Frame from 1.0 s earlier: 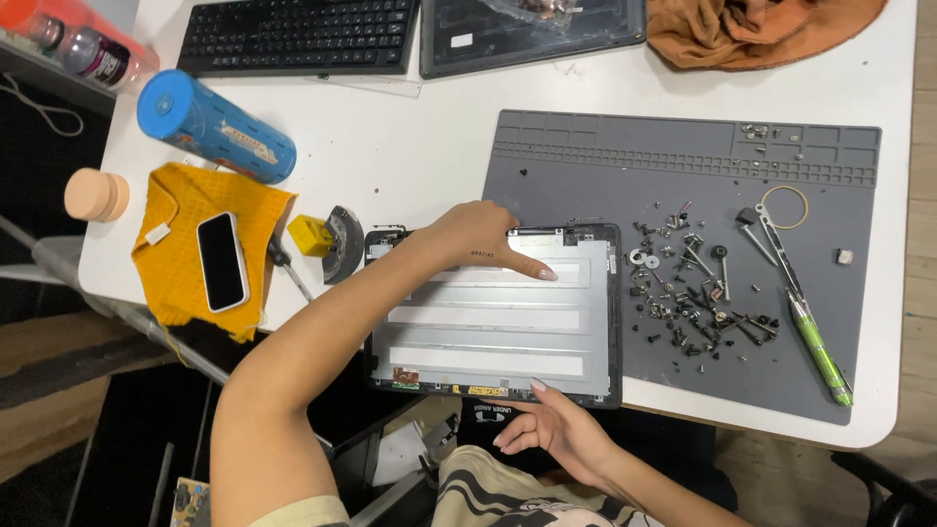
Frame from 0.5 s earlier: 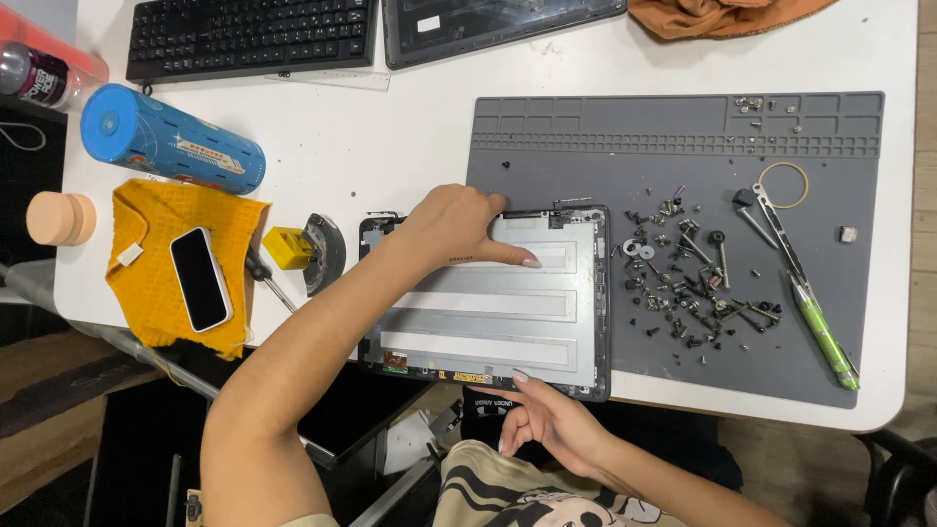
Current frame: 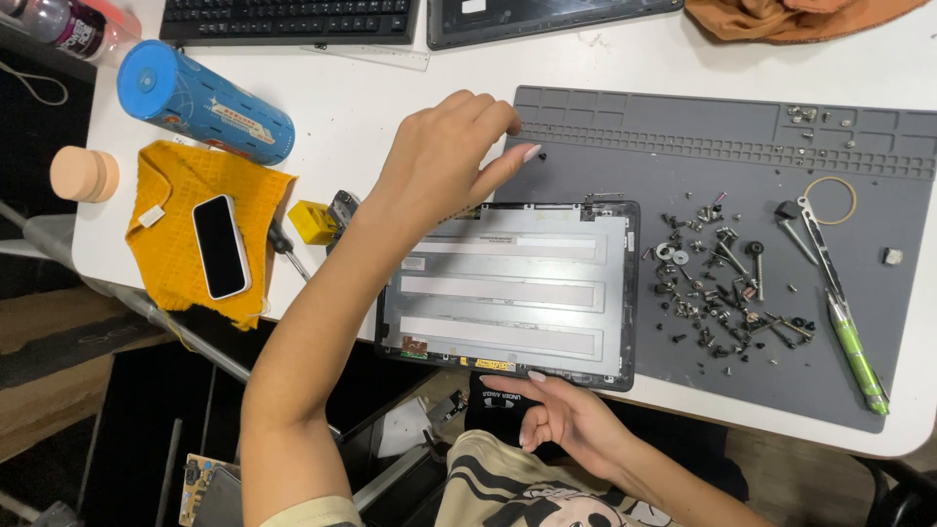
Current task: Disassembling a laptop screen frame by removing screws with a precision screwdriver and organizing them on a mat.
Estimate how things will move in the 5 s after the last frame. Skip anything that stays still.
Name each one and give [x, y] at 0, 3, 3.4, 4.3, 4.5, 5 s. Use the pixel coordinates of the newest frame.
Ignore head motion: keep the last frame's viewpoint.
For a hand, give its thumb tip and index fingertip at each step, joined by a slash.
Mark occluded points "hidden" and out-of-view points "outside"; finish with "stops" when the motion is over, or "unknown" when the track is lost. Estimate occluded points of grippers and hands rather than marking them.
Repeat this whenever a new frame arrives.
right hand: [535, 372]/[489, 386] [632, 398]/[611, 394] [693, 383]/[673, 378] [699, 368]/[700, 351] [707, 366]/[706, 349] [567, 397]/[608, 338]

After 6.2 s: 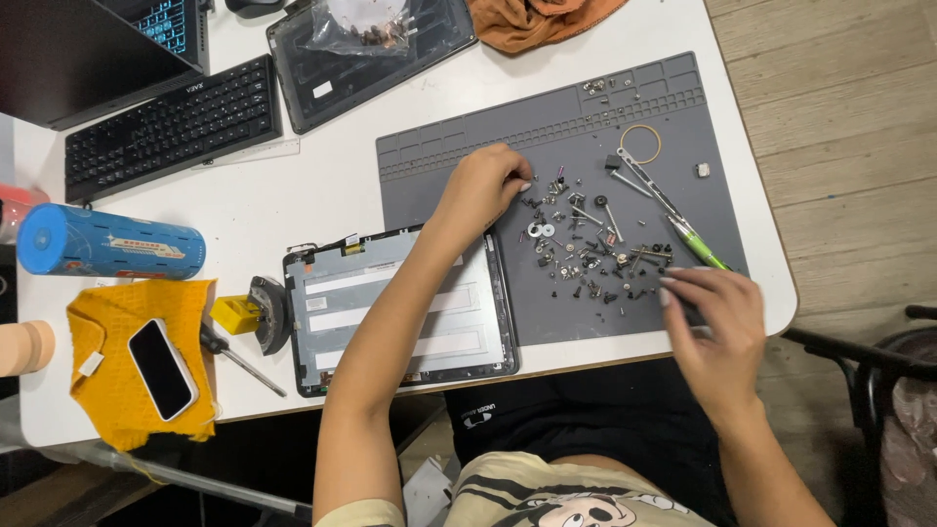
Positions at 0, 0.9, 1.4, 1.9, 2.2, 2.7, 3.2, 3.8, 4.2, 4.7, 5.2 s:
small black screw: hidden hidden [567, 193] [527, 178] stops
left hand: [523, 185]/[526, 182] [588, 435]/[598, 427] [571, 345]/[579, 337] [541, 291]/[540, 287] [541, 288]/[543, 284] [524, 245]/[522, 236] [542, 239]/[536, 233] [569, 256]/[567, 247] [623, 330]/[642, 281] [658, 330]/[667, 262] [625, 302]/[620, 239]
right hand: [665, 293]/[663, 289] [563, 186]/[561, 180] [567, 189]/[571, 181] [524, 171]/[526, 163] [554, 161]/[545, 153] [648, 115]/[641, 125] [673, 87]/[663, 112] [676, 89]/[674, 127] [673, 85]/[673, 125] [673, 78]/[661, 104] [673, 73]/[661, 93]

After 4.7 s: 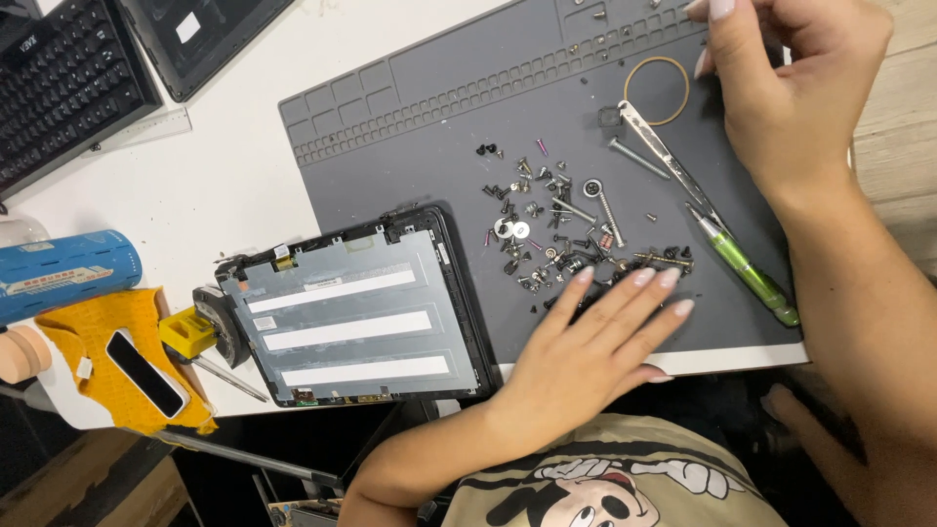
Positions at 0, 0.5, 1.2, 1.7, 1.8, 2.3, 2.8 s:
left hand: [665, 370]/[683, 298] [623, 335]/[619, 261] [480, 424]/[482, 407] [403, 476]/[412, 474] [382, 483]/[400, 482] [455, 371]/[471, 369] [486, 358]/[490, 369]
right hand: outside/[698, 33] outside/[700, 14] [529, 351]/[483, 282] unknown

